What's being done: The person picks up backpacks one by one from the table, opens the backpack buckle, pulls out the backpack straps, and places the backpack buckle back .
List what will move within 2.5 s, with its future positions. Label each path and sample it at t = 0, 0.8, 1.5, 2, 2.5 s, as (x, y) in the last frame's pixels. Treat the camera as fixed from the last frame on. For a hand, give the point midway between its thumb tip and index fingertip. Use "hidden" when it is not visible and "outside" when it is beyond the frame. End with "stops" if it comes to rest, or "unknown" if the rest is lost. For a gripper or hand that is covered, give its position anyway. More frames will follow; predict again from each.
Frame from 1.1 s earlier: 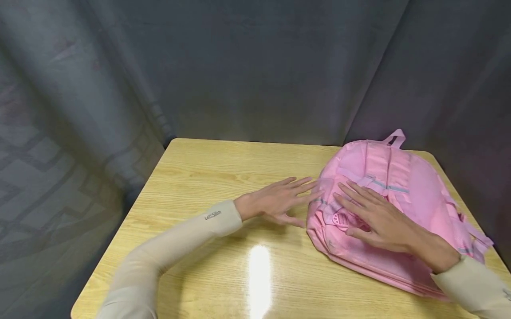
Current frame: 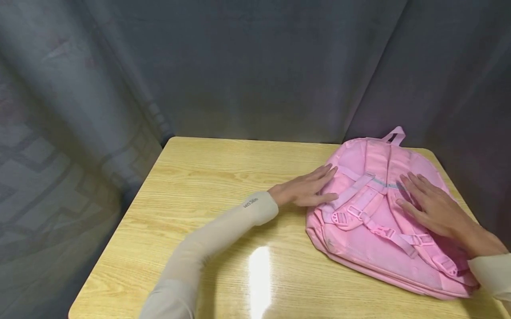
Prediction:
left hand: (342, 182) (353, 178) (351, 181) stops
right hand: (409, 193) (425, 193) stops

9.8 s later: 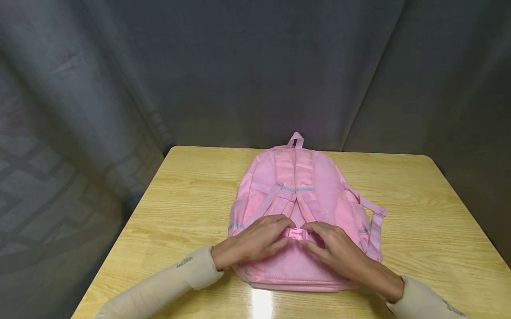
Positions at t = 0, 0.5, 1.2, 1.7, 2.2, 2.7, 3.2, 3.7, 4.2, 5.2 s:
left hand: (297, 236) (297, 237) (298, 237) (298, 238) (296, 237) (295, 234) (295, 234) (297, 235) (302, 244) (300, 220)
right hand: (304, 239) (303, 239) (302, 238) (302, 238) (303, 236) (306, 236) (309, 236) (311, 234) stops

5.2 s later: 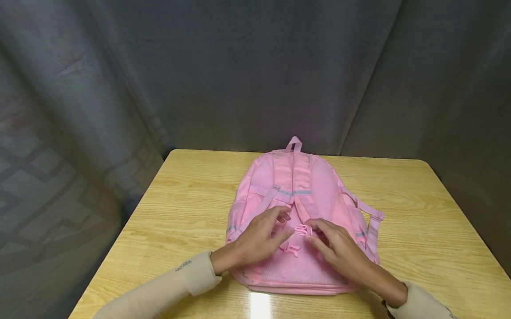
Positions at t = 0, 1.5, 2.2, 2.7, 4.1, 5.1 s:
left hand: (297, 222) (302, 235) (301, 236) stops
right hand: (310, 234) (307, 236) (318, 242) stops

